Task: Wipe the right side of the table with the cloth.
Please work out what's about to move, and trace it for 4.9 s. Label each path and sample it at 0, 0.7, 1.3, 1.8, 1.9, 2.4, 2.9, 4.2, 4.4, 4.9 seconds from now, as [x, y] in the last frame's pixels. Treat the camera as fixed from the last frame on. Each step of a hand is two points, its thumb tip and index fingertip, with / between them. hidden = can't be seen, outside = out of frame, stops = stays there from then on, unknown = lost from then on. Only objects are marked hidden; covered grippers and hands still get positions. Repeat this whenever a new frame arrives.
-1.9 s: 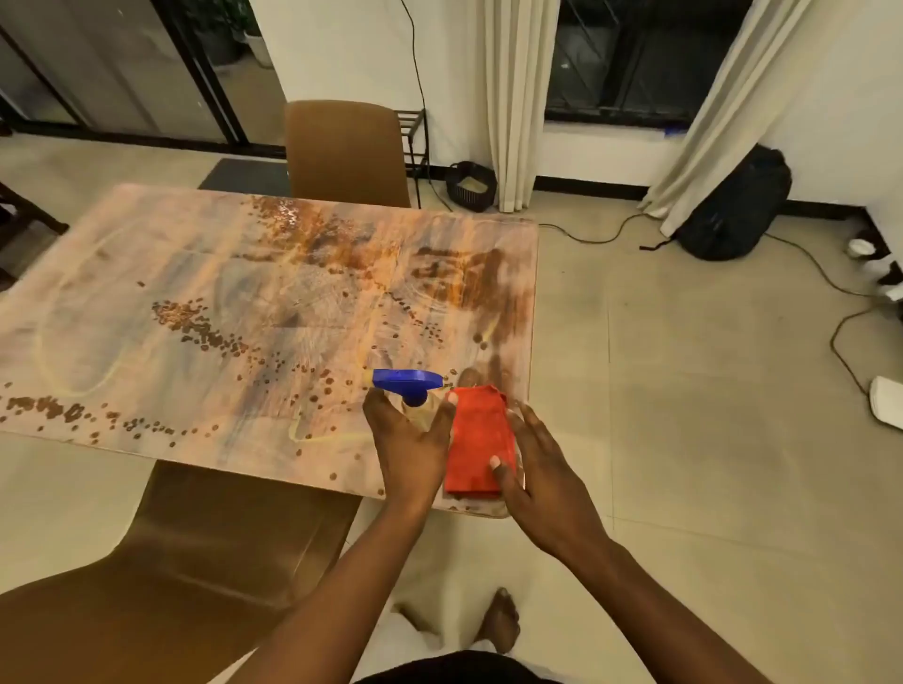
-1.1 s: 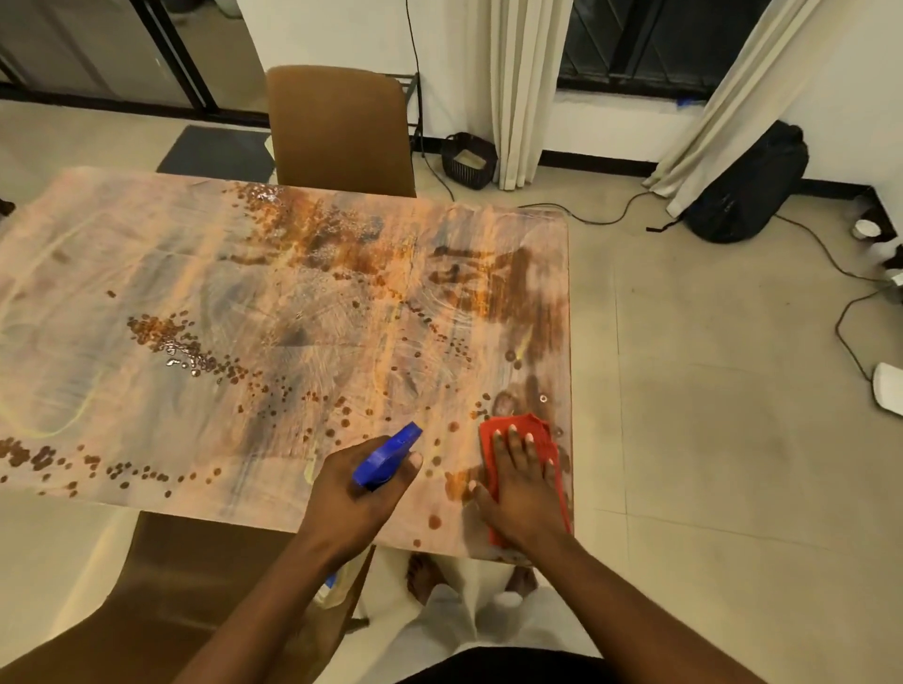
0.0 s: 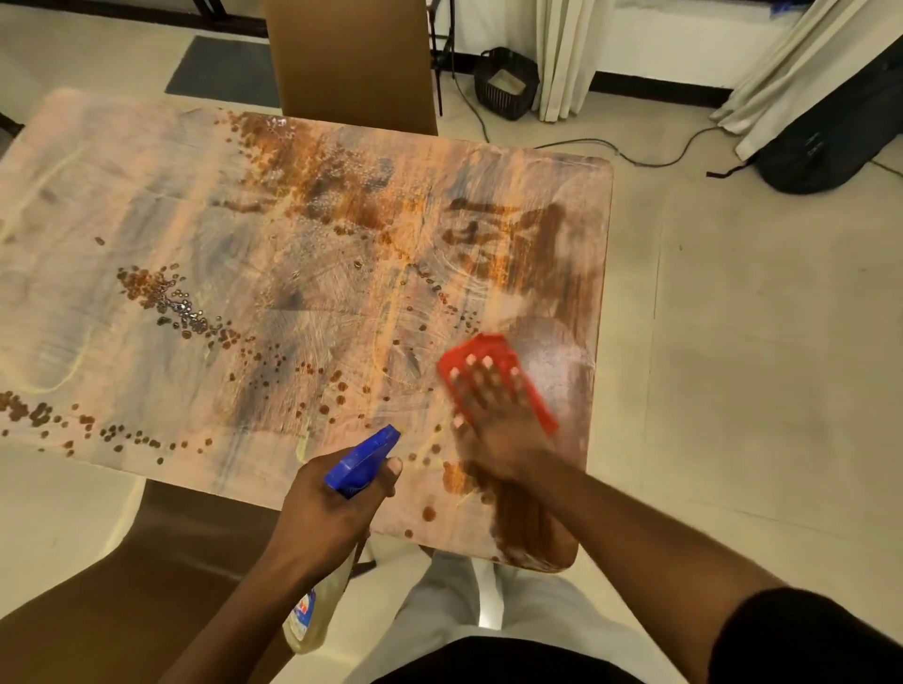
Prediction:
spray bottle with blue nozzle: [356, 474] [332, 476] [307, 456] [349, 387] [358, 349] [399, 223] [431, 206] [381, 179] [355, 175] [341, 203]
red cloth: [491, 384] [553, 340] [429, 495] [557, 317] [563, 283] [442, 360] [575, 253] [560, 157] [466, 151] [410, 307]
left hand: [398, 457]/[391, 486] [367, 462]/[362, 491] [340, 448]/[345, 471] [374, 383]/[370, 412] [386, 337]/[380, 373] [424, 216]/[442, 211] [455, 201]/[455, 222] [404, 179]/[408, 166] [380, 176]/[389, 169] [369, 195]/[376, 215]
right hand: [459, 419]/[460, 371] [523, 349]/[530, 314] [423, 542]/[398, 505] [545, 342]/[545, 308] [537, 296]/[543, 263] [416, 397]/[395, 367] [554, 274]/[557, 241] [530, 163]/[543, 137] [438, 166]/[444, 137] [403, 340]/[387, 313]

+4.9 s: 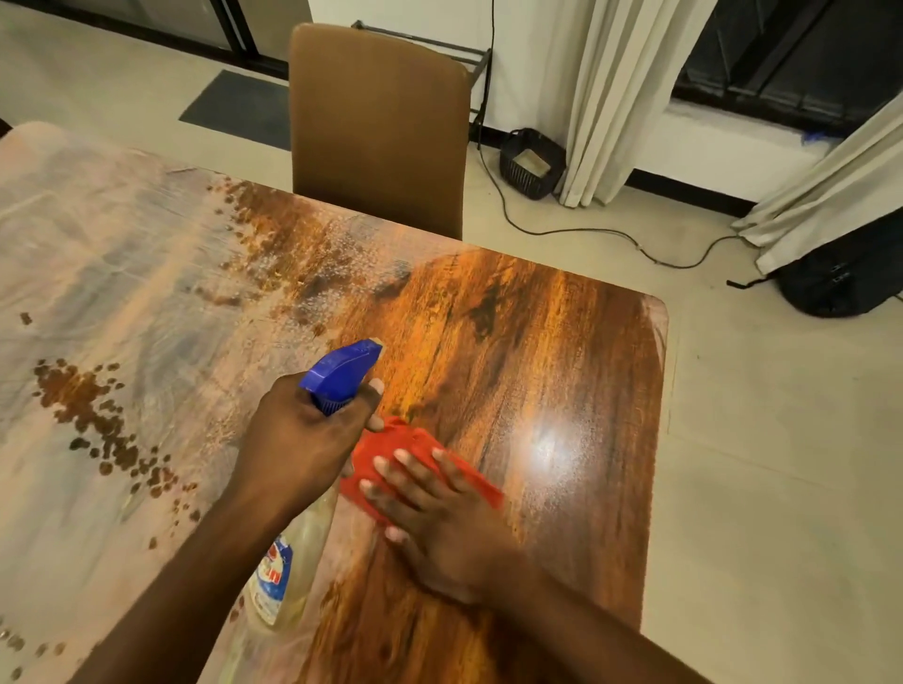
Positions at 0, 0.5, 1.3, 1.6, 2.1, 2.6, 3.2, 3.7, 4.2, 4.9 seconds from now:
spray bottle with blue nozzle: [336, 386] [357, 431] outside outside outside outside outside outside outside outside
red cloth: [409, 472] [639, 323] [324, 583] [450, 677] [383, 434] outside [280, 651] outside [455, 430] [40, 641]
left hand: [378, 377]/[383, 403] [401, 421]/[401, 447] outside outside outside outside outside outside outside outside
right hand: [395, 526]/[377, 478] [605, 331]/[615, 296] [295, 679]/[266, 614] outside [338, 460]/[358, 406] outside outside/[251, 629] outside [406, 443]/[441, 398] outside

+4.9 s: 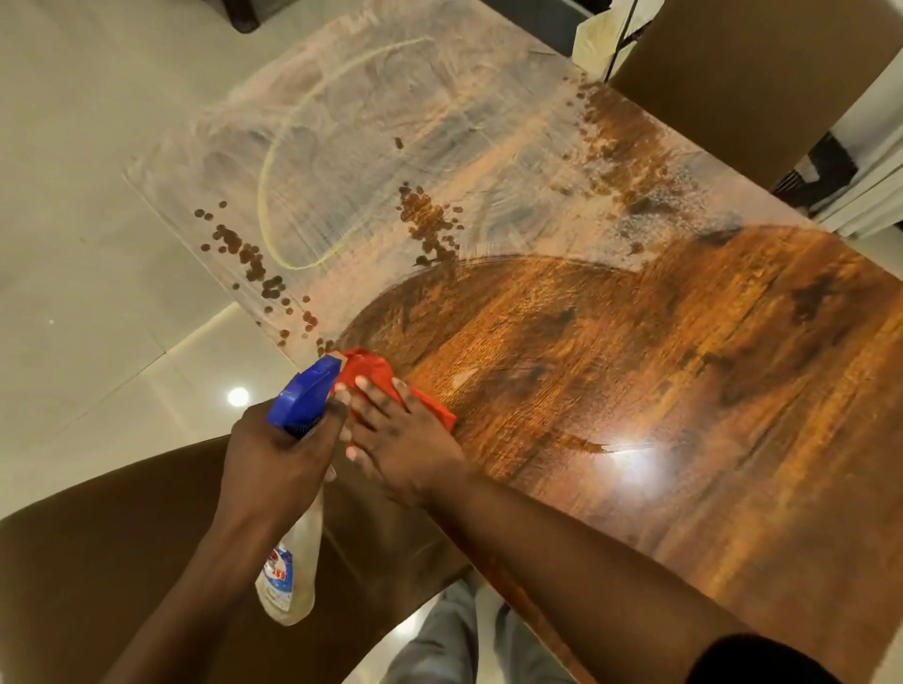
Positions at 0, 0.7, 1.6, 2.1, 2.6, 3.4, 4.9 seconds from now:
spray bottle with blue nozzle: [302, 406] [352, 420] [598, 352] [602, 208] [549, 154] [553, 152] [441, 196]
red cloth: [384, 392] [582, 337] [831, 511] outside [575, 210] [872, 293] [807, 243]
left hand: [333, 398]/[333, 414] [385, 411]/[380, 410] [639, 357]/[634, 377] [630, 214]/[647, 241] [573, 161]/[583, 169] [581, 154]/[584, 155] [486, 175]/[471, 201]
right hand: [352, 449]/[337, 407] [540, 340]/[571, 304] [800, 542]/[815, 494] [876, 352]/outside [541, 232]/[552, 197] [826, 283]/[859, 270] [758, 237]/[792, 223]

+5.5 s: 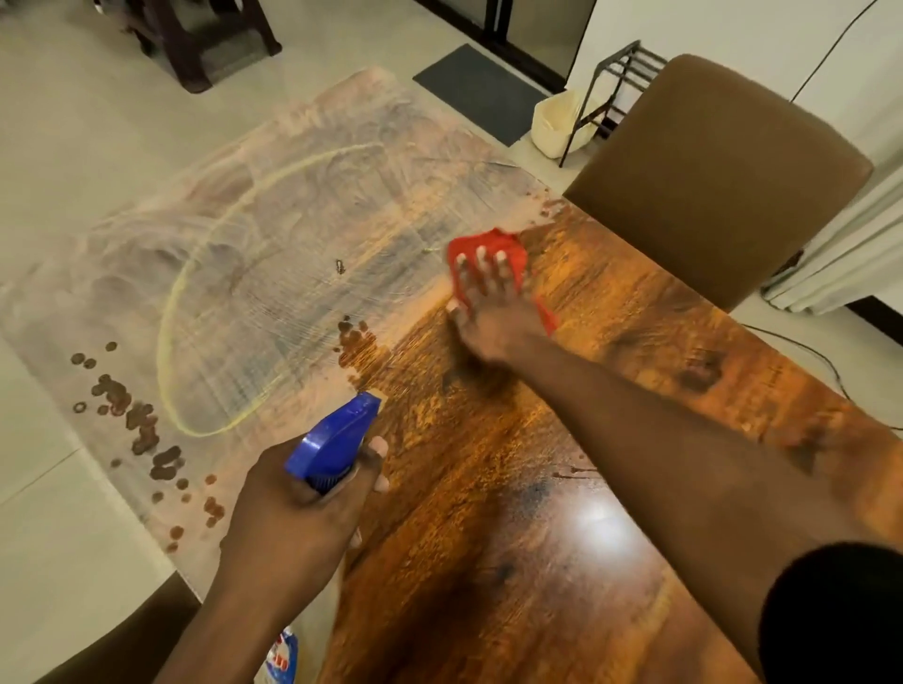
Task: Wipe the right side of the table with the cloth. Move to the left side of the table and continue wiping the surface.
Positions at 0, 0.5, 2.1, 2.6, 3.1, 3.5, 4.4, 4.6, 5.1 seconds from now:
spray bottle with blue nozzle: [330, 451] outside hidden hidden outside outside outside outside outside
red cloth: [495, 276] [509, 622] hidden hidden outside outside [222, 443] [122, 333] [295, 581]
left hand: [376, 436]/[377, 446] outside unknown
right hand: [456, 301]/[471, 257] outside/[471, 625] unknown

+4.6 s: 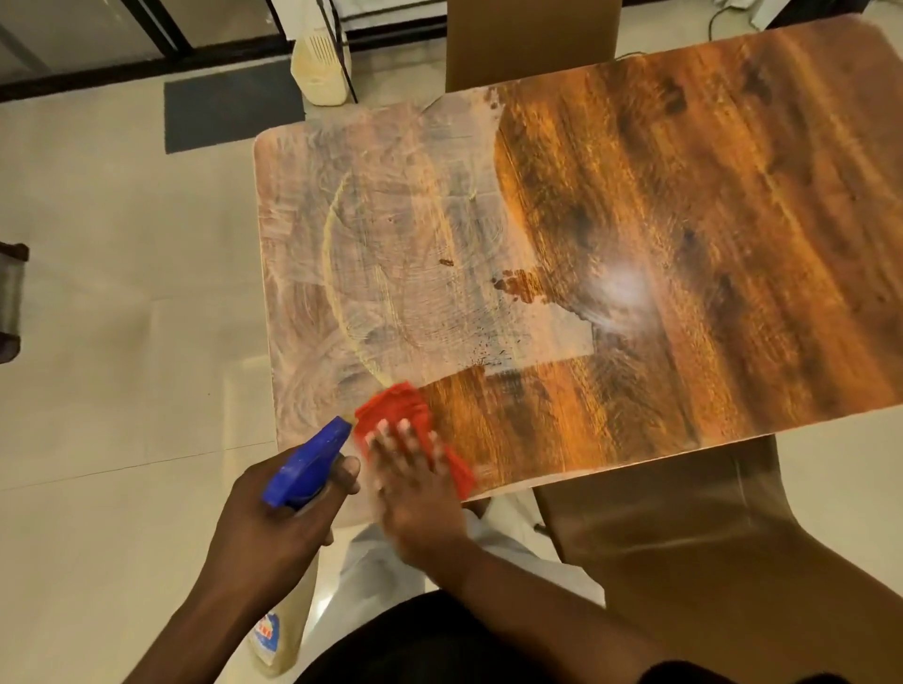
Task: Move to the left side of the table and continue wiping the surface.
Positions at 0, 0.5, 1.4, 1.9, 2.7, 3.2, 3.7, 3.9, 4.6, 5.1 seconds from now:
spray bottle with blue nozzle: [303, 474] [297, 452] [292, 403] [367, 405] [413, 389] [398, 387] [279, 387] [254, 359] [267, 247] [294, 210]
red cloth: [408, 434] [673, 389] [380, 454] [760, 353] [520, 422] [773, 319] [356, 343] [362, 440] [579, 209] [367, 364]
left hand: [348, 458]/[351, 483] [338, 436]/[330, 449] [331, 388]/[321, 416] [403, 391]/[378, 426] [459, 377]/[431, 405] [440, 372]/[417, 406] [320, 373]/[327, 392] [293, 338]/[299, 366] [291, 235]/[298, 260] [325, 197]/[333, 218]
right hand: [384, 490]/[374, 440] [641, 418]/[660, 379] [374, 499]/[345, 464] [715, 350]/[759, 334] [518, 468]/[505, 423] [723, 309]/[757, 296] [342, 395]/[333, 352] [373, 488]/[344, 454] [538, 218]/[576, 196] [345, 417]/[325, 387]

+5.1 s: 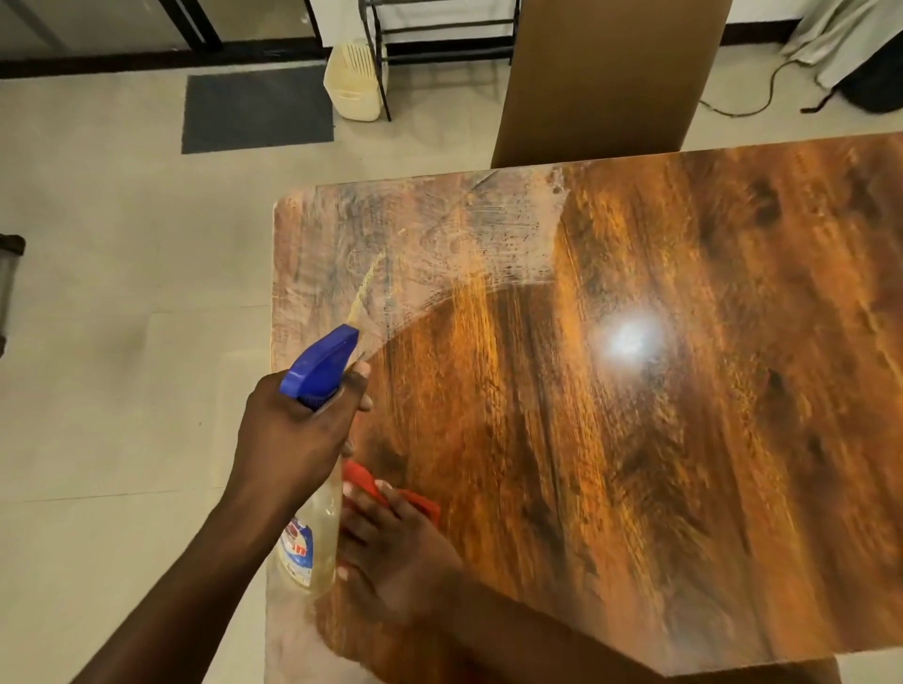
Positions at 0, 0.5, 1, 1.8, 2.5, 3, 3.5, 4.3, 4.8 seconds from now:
spray bottle with blue nozzle: [317, 377] [335, 326] [305, 327] [329, 313] [261, 328] [205, 377] [164, 342] [131, 445] [130, 620]
red cloth: [381, 494] [679, 303] [358, 301] [705, 242] [340, 380] [518, 369] [395, 181] [357, 527] [407, 335]
left hand: [359, 359]/[367, 387] [370, 315]/[382, 318] [348, 308]/[359, 307] [362, 296]/[372, 321] [315, 298]/[312, 315] [246, 354]/[258, 359] [196, 325]/[209, 350] [167, 421]/[180, 445] [169, 597]/[165, 617]
right hand: [349, 570]/[329, 522] [647, 324]/[673, 289] [343, 356]/[336, 308] [666, 251]/[696, 226] [296, 440]/[273, 394] [517, 418]/[508, 366] [367, 198]/[382, 161] [373, 571]/[345, 527] [381, 364]/[393, 315]

